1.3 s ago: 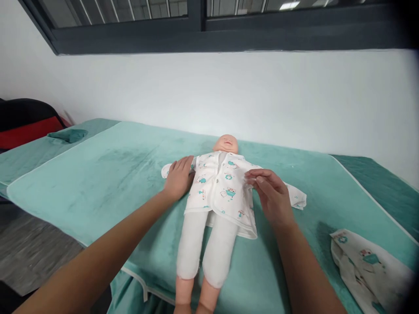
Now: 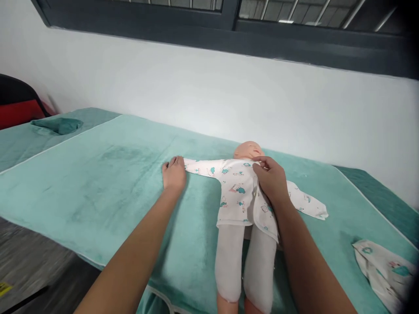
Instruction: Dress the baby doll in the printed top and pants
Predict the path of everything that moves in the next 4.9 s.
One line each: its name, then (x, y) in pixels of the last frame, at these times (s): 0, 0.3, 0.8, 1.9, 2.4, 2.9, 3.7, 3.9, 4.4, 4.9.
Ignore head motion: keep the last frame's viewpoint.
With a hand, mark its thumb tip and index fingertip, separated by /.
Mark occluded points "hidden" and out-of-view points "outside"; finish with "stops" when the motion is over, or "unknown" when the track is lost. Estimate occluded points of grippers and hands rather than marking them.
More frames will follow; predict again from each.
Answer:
baby doll: (247, 214) (247, 214) (247, 214) (247, 214) (247, 214) (247, 214) (250, 192) (251, 185) stops
white printed baby top: (246, 192) (247, 192) (244, 192) (248, 193) (249, 193) (250, 194) (252, 172) stops
left hand: (179, 167)/(184, 160) (179, 167)/(184, 158) (181, 167)/(185, 160) (182, 166)/(186, 162) (183, 169)/(187, 164) (202, 188)/(204, 183) (234, 172)/(232, 164) (234, 170)/(230, 161) (232, 168)/(231, 167) (227, 170)/(223, 168)
right hand: (256, 167)/(252, 162) (262, 167)/(260, 162) (249, 175)/(250, 172) (250, 237)/(239, 226) (295, 277)/(292, 263) (283, 196)/(278, 201) (270, 175)/(262, 171) (270, 171)/(265, 165) (271, 177)/(267, 171) (276, 197)/(271, 184)

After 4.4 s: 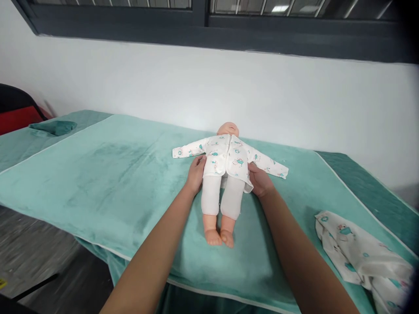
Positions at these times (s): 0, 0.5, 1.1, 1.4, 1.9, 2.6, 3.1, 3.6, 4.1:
white printed baby pants: (363, 256) (363, 256) (363, 256) (363, 256) (363, 256) (363, 256) (363, 256) (373, 261) (315, 223)
left hand: (207, 157)/(208, 156) (202, 159)/(201, 157) (203, 160)/(202, 159) (201, 161)/(201, 159) (199, 186)/(200, 176) (200, 184)/(200, 179) (200, 185)/(201, 182) (200, 207)/(203, 202) (220, 259)/(223, 239)
right hand: (244, 163)/(241, 158) (246, 180)/(244, 169) (278, 166)/(277, 162) (294, 170)/(299, 166) (247, 199)/(255, 183) (259, 194)/(260, 184) (258, 198)/(260, 188) (322, 262)/(325, 240) (331, 250)/(328, 240)

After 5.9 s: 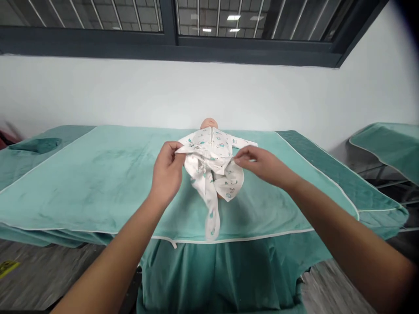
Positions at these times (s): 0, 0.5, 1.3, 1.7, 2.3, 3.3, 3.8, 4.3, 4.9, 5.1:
white printed baby pants: (211, 177) (196, 176) (205, 161) (200, 163) (207, 165) (199, 173) (197, 172) (205, 175) (208, 192) (207, 203)
left hand: (186, 154)/(187, 152) (168, 131)/(169, 128) (202, 124)/(193, 127) (185, 112)/(186, 124) (211, 140)/(208, 147) (203, 132)/(208, 131) (199, 139)/(205, 139) (199, 153)/(203, 146) (215, 173)/(219, 170) (219, 181)/(219, 181)
right hand: (233, 163)/(232, 160) (195, 156)/(197, 155) (193, 87)/(192, 103) (194, 121)/(210, 132) (196, 93)/(204, 117) (201, 153)/(199, 158) (205, 145)/(196, 160) unknown

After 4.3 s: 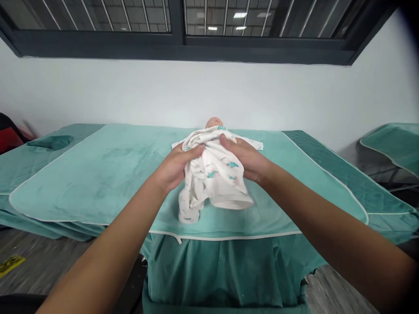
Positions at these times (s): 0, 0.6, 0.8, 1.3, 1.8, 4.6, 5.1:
white printed baby pants: (211, 173) (213, 190) (212, 201) (214, 208) (209, 190) (209, 184) (209, 184)
left hand: (207, 149)/(211, 143) (223, 170)/(225, 167) (225, 179)/(225, 179) (230, 183)/(230, 184) (229, 166)/(228, 164) unknown

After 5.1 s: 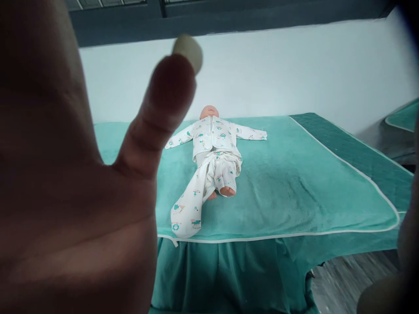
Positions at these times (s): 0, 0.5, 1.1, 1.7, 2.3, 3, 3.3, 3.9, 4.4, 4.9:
white printed baby pants: (206, 181) (206, 181) (211, 207) (211, 199) (208, 194) (210, 193) (206, 197) (209, 195) (215, 187) (212, 188)

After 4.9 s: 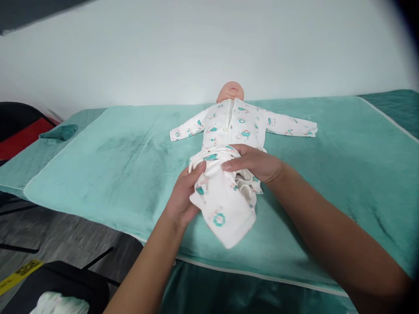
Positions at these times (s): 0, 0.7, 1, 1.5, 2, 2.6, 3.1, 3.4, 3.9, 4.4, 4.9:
white printed baby pants: (224, 192) (229, 216) (232, 225) (225, 217) (217, 206) (219, 195) (218, 193) (218, 191) (223, 191) (227, 186) (228, 191)
left hand: (209, 163)/(218, 159) (213, 214)/(208, 197) (218, 235)/(210, 218) (199, 211)/(206, 201) (192, 179)/(197, 178) (193, 150)/(191, 170) (193, 202)/(193, 220) (195, 193)/(192, 203) (187, 185)/(186, 186) (217, 158)/(216, 136) (206, 142)/(207, 149)
right hand: (223, 170)/(217, 167) (218, 202)/(222, 193) (220, 210)/(224, 203) (213, 203)/(224, 197) (219, 205)/(213, 187) (217, 177)/(222, 178) (219, 175)/(219, 175) (221, 175)/(222, 176) (220, 172)/(227, 167) (231, 150)/(229, 148) (231, 154)/(238, 142)

